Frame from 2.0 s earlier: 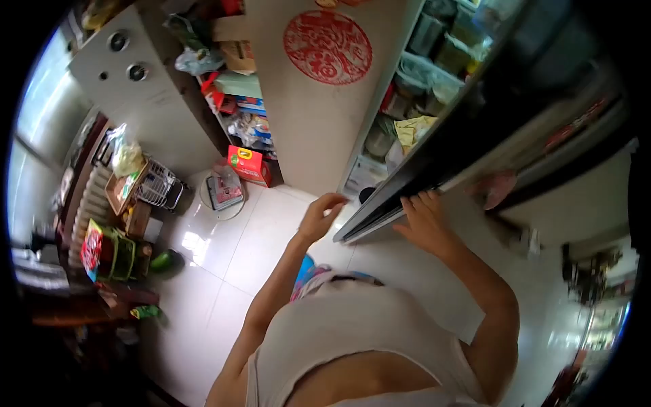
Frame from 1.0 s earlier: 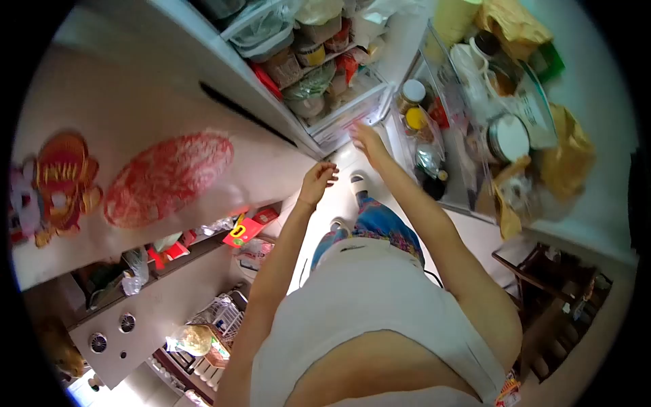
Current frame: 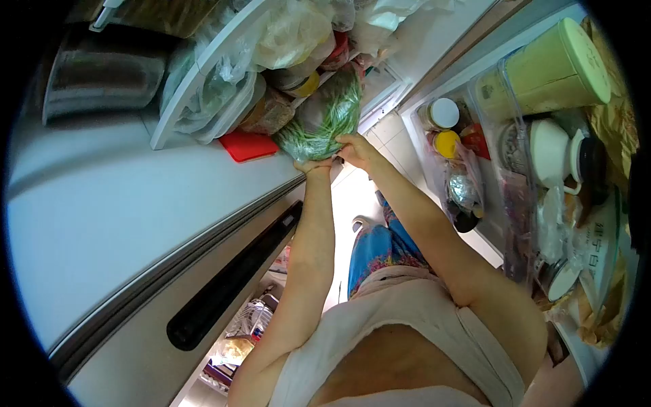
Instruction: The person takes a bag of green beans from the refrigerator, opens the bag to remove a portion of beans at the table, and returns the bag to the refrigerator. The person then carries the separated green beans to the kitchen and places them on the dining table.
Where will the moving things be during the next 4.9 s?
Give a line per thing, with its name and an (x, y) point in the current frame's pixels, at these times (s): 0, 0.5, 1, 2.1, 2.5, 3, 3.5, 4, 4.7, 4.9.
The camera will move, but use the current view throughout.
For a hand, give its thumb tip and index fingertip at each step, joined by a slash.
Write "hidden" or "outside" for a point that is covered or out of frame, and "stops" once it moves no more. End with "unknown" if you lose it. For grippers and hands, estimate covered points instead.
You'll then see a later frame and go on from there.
right refrigerator door: (549, 183) (549, 183) (549, 183) (549, 183) (597, 195) (594, 124) (410, 60) stops
clear plastic bag of green beans: (323, 120) (341, 122) (363, 114) (347, 255) (351, 321) (352, 346) (425, 344) (533, 346) (569, 298) (570, 291)
red plastic string: hidden hidden hidden (337, 363) (323, 397) outside outside hidden hidden hidden
left hand: (293, 145)/(301, 127) (297, 161)/(312, 145) (345, 147)/(344, 145) (345, 369)/(319, 370) (341, 402)/(318, 399) outside outside (508, 399)/(532, 381) (588, 317)/(592, 325) (588, 319)/(590, 317)
right hand: (337, 137)/(331, 127) (366, 156)/(358, 146) (409, 120)/(394, 116) (483, 406)/(501, 400) (585, 340)/(593, 317) (478, 356)/(509, 359) outside unknown

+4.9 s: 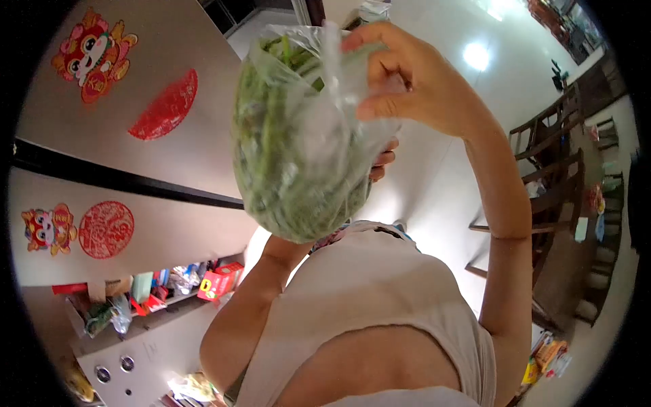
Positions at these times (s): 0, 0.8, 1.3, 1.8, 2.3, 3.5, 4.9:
clear plastic bag of green beans: (305, 137) (455, 132) (502, 186) (561, 296) (567, 292) (557, 287) (573, 295)
left hand: (348, 131)/(395, 136) (418, 104)/(410, 88) (510, 180)/(509, 176) (569, 293)/(568, 291) (572, 295)/(571, 295) (563, 277)/(563, 275) (577, 283)/(577, 282)
right hand: (363, 114)/(346, 59) (459, 75)/(455, 80) (522, 176)/(518, 180) (563, 304)/(564, 305) (567, 301)/(570, 299) (563, 277)/(565, 276) (578, 282)/(578, 280)

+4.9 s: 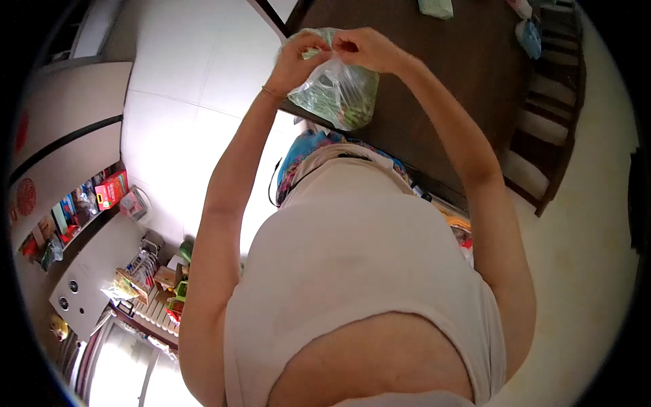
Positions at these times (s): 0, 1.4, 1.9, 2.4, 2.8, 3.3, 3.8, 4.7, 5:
clear plastic bag of green beans: (334, 86) (339, 72) (345, 76) (349, 75) (346, 66) (347, 73) (345, 68) (332, 69) (335, 69)
left hand: (327, 55)/(326, 52) (342, 51)/(346, 34) (300, 31)/(302, 29) (339, 58)/(335, 43) (306, 66)/(337, 14) (320, 106)/(318, 95) (342, 114)/(347, 109) (322, 126)/(328, 120) (333, 95)/(338, 90)
right hand: (339, 54)/(343, 50) (376, 74)/(380, 63) (411, 99)/(409, 111) (380, 131)/(392, 108) (367, 55)/(368, 51) (389, 136)/(388, 120) (356, 106)/(356, 104) (343, 113)/(346, 103) (355, 110)/(346, 104)

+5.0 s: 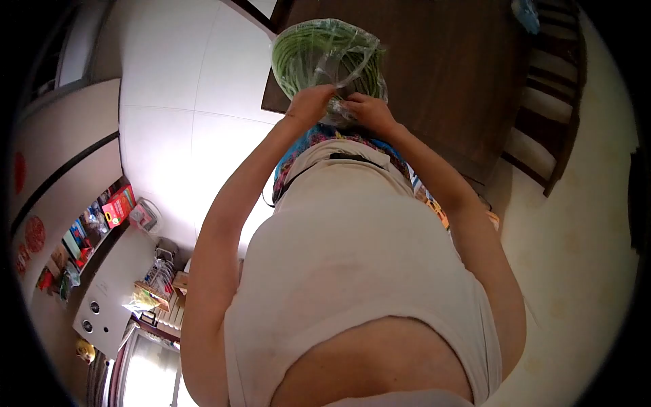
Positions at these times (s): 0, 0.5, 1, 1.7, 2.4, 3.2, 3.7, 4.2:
clear plastic bag of green beans: (328, 69) (328, 71) (329, 70) (347, 52) (354, 63) (351, 50) (337, 62) (323, 67)
red plastic string: hidden hidden hidden (336, 81) (328, 74) (332, 75) (323, 94) (300, 93)
left hand: (329, 98)/(334, 92) (320, 118)/(336, 99) (318, 116)/(331, 100) (333, 96)/(343, 62) (343, 85)/(340, 55) (339, 83)/(344, 53) (330, 101)/(329, 69) (319, 93)/(307, 69)
right hand: (354, 110)/(344, 104) (345, 116)/(344, 114) (343, 115)/(339, 112) (382, 96)/(383, 65) (394, 114)/(398, 98) (394, 52)/(395, 59) (366, 90)/(369, 70) (356, 63)/(359, 44)

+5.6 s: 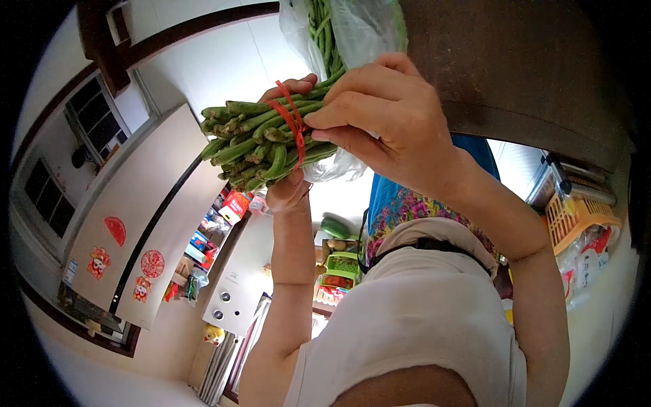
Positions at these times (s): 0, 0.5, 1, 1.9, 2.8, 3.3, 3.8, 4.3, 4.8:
clear plastic bag of green beans: (336, 56) (347, 51) (354, 49) (392, 47) (404, 60) (386, 57) (379, 44) (379, 38) (411, 47)
red plastic string: (296, 124) (314, 132) (315, 137) (489, 319) hidden hidden hidden hidden hidden
left hand: (307, 177)/(280, 76) (342, 161)/(289, 88) (345, 162)/(294, 88) (447, 175)/(465, 125) (463, 182)/(466, 116) (452, 179)/(456, 125) (449, 170)/(459, 120) (446, 172)/(457, 116) (464, 137)/(451, 81)
right hand: (327, 136)/(330, 124) (339, 128)/(343, 116) (390, 123)/(387, 90) (520, 299)/(525, 280) unknown

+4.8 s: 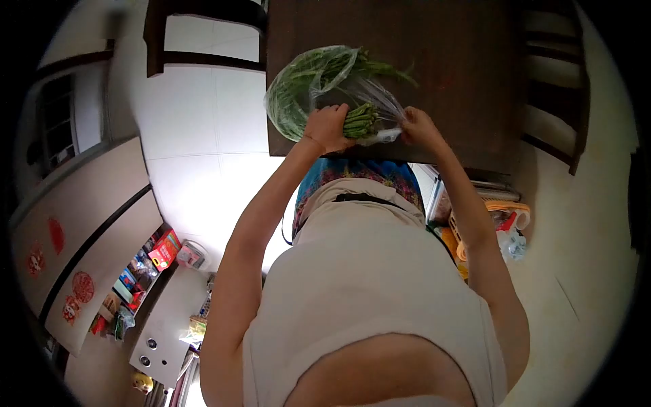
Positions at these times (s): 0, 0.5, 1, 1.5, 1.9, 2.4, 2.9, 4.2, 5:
clear plastic bag of green beans: (325, 95) (338, 100) (341, 97) (339, 99) (334, 100) (327, 103) (322, 103) (321, 97) (321, 97)
handful of green beans: hidden hidden hidden hidden hidden hidden hidden (354, 126) (333, 102)
left hand: (352, 141)/(345, 112) (340, 142)/(322, 96) (336, 58)/(322, 33) (327, 108)/(331, 97) (319, 153)/(320, 152) (317, 162)/(326, 157) (318, 162)/(322, 159) (348, 137)/(356, 114) (338, 116)/(340, 107)
right hand: (400, 122)/(400, 122) (405, 112)/(414, 110) (389, 84)/(395, 74) (368, 111)/(379, 93) (360, 131)/(375, 112) (340, 120)/(343, 108) (351, 135)/(348, 115) (356, 137)/(350, 116) (344, 133)/(346, 97)

